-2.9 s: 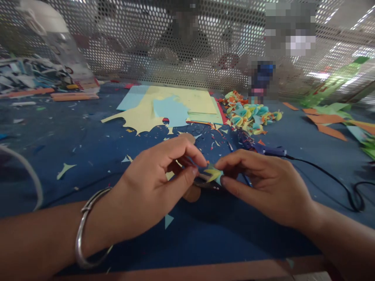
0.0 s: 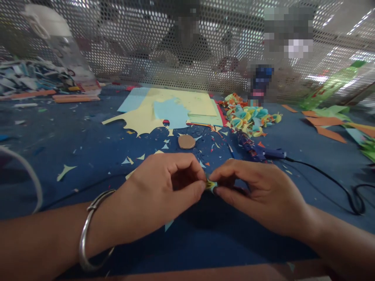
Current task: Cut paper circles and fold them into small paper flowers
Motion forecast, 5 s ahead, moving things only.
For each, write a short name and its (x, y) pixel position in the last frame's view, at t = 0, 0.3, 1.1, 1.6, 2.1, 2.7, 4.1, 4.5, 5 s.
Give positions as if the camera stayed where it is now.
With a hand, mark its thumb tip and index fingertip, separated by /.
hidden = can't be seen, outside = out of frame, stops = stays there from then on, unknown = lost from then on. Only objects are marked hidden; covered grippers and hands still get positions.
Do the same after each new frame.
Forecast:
blue and yellow paper flower: (211, 186) (210, 187) (211, 192) (209, 191) (209, 188) (210, 190) (199, 167) (196, 162) (188, 150)
left hand: (203, 187)/(203, 192) (199, 188)/(202, 193) (194, 192)/(200, 199) (194, 191)/(200, 198) (195, 182)/(199, 192) (196, 185)/(201, 193) (194, 166)/(191, 167) (196, 161)/(189, 162) (190, 150)/(183, 149)
right hand: (219, 188)/(210, 187) (217, 186)/(211, 188) (215, 194)/(213, 195) (213, 192)/(214, 199) (216, 184)/(210, 187) (215, 186)/(213, 193) (255, 155)/(261, 159) (271, 155)/(257, 143) (266, 155)/(256, 146)

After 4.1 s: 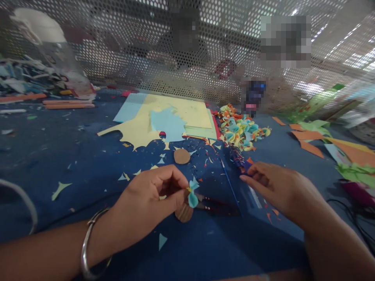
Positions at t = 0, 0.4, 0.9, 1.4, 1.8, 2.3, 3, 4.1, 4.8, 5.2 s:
blue and yellow paper flower: (193, 193) (190, 187) (183, 176) (189, 178) (191, 183) (192, 186) (193, 187) (175, 163) (170, 154) (170, 156)
dark blue glue gun: (241, 164) (241, 164) (245, 169) (256, 191) (257, 203) (258, 207) (258, 209) (248, 172) (228, 169) (228, 169)
left hand: (188, 192)/(185, 192) (190, 187)/(184, 186) (185, 176)/(178, 174) (188, 178)/(183, 179) (190, 182)/(185, 184) (191, 184)/(187, 186) (191, 185)/(187, 188) (173, 164)/(169, 161) (168, 155)/(164, 151) (168, 155)/(164, 152)
right hand: (243, 176)/(249, 178) (258, 172)/(247, 159) (253, 175)/(245, 165) (243, 201)/(240, 194) (240, 213)/(239, 207) (240, 214)/(242, 209) (242, 215)/(244, 210) (261, 175)/(249, 170) (183, 180)/(179, 181) (180, 180)/(181, 181)

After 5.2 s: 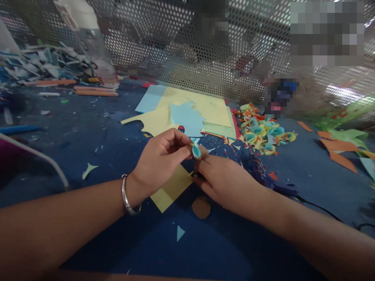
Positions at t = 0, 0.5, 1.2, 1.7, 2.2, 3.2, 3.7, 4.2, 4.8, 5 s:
blue and yellow paper flower: (196, 150) (199, 153) (211, 175) (212, 175) (212, 174) (211, 171) (214, 174) (209, 162) (219, 163) (256, 134)
small yellow paper stamen: (194, 175) (210, 174) (220, 178) (220, 180) (221, 179) (220, 172) (222, 173) (216, 161) (231, 159) hidden
left hand: (194, 149)/(190, 146) (198, 156)/(193, 152) (208, 176)/(207, 174) (205, 175)/(206, 174) (204, 175)/(206, 175) (209, 174)/(205, 173) (207, 175)/(204, 178) (203, 165)/(200, 167) (210, 173)/(199, 183) (209, 176)/(199, 189)
right hand: (200, 176)/(200, 177) (216, 173)/(214, 179) (222, 180)/(221, 185) (221, 180)/(222, 187) (222, 180)/(223, 187) (220, 177)/(216, 170) (220, 173)/(218, 174) (224, 168)/(220, 163) (228, 167)/(228, 174) (262, 137)/(261, 141)

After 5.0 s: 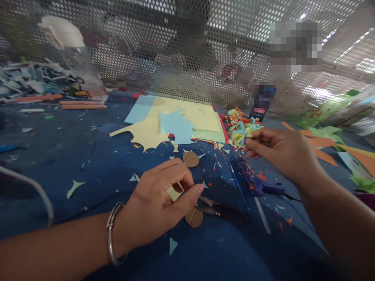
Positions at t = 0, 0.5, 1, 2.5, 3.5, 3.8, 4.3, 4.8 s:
dark red thread snips: (220, 210) (220, 210) (220, 210) (230, 201) (232, 187) (249, 174) (227, 152) (197, 158)
light blue scalloped paper sheet: (176, 126) (176, 126) (176, 126) (176, 126) (178, 123) (190, 114) (173, 128) (159, 123)
left hand: (195, 184)/(186, 198) (193, 175)/(184, 185) (180, 161)/(180, 161) (172, 161)/(175, 148) (172, 117)/(166, 114) (183, 112)/(181, 106) (164, 122)/(161, 112) (145, 115)/(145, 106)
right hand: (245, 141)/(245, 145) (269, 135)/(268, 139) (253, 197)/(264, 204) (234, 200)/(230, 206) (233, 183)/(232, 190) (238, 176)/(237, 172) (214, 159)/(219, 158) (192, 171)/(203, 167)

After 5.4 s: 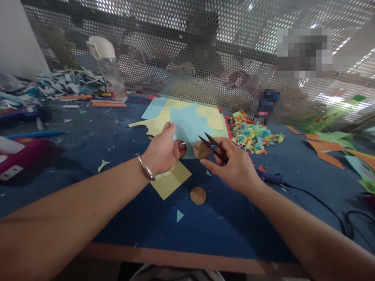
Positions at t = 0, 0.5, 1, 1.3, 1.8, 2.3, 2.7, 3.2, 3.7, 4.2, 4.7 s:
dark red thread snips: (214, 148) (212, 150) (212, 151) (212, 151) (214, 150) (212, 153) (210, 159) (210, 161) (226, 145) (225, 146) (228, 143)
light blue scalloped paper sheet: (191, 130) (194, 133) (195, 133) (197, 132) (196, 132) (197, 133) (199, 135) (201, 136) (199, 123) (202, 122) (202, 126)
brown round disc template: (202, 149) (201, 152) (201, 153) (201, 155) (203, 152) (201, 156) (199, 161) (199, 162) (202, 149) (205, 151) (207, 151)
left hand: (178, 123)/(177, 121) (184, 127)/(186, 127) (192, 141)/(191, 140) (201, 149)/(201, 139) (203, 149)/(197, 145) (196, 137)/(199, 146) (199, 140)/(197, 149) (211, 157)/(208, 153) (208, 146)/(199, 147) (203, 134)/(200, 140) (215, 152)/(208, 155)
right hand: (203, 161)/(208, 146) (202, 163)/(207, 149) (204, 164)/(207, 149) (205, 165)/(206, 149) (204, 164)/(208, 147) (206, 168)/(205, 150) (206, 173)/(202, 154) (206, 173)/(201, 154) (214, 150)/(219, 156) (212, 152)/(224, 161) (215, 148)/(225, 161)

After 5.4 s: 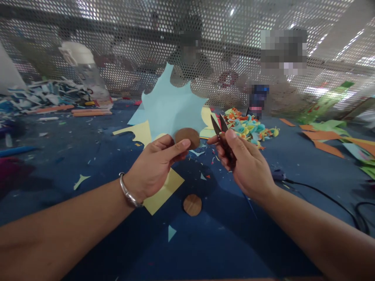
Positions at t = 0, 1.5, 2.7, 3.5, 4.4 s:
dark red thread snips: (224, 140) (210, 144) stops
light blue scalloped paper sheet: (172, 107) (178, 116) (180, 109) (189, 107) (205, 112)
brown round disc template: (187, 140) (192, 145) (190, 146) (190, 147) (192, 150)
left hand: (193, 140)/(177, 150) (199, 145)/(188, 154) (199, 145)/(183, 156) (197, 145)/(194, 151) (198, 149)/(194, 146)
right hand: (227, 130)/(212, 146) (209, 142)/(214, 163) (210, 143)/(220, 163) (210, 145)/(222, 165) (210, 146)/(222, 166)

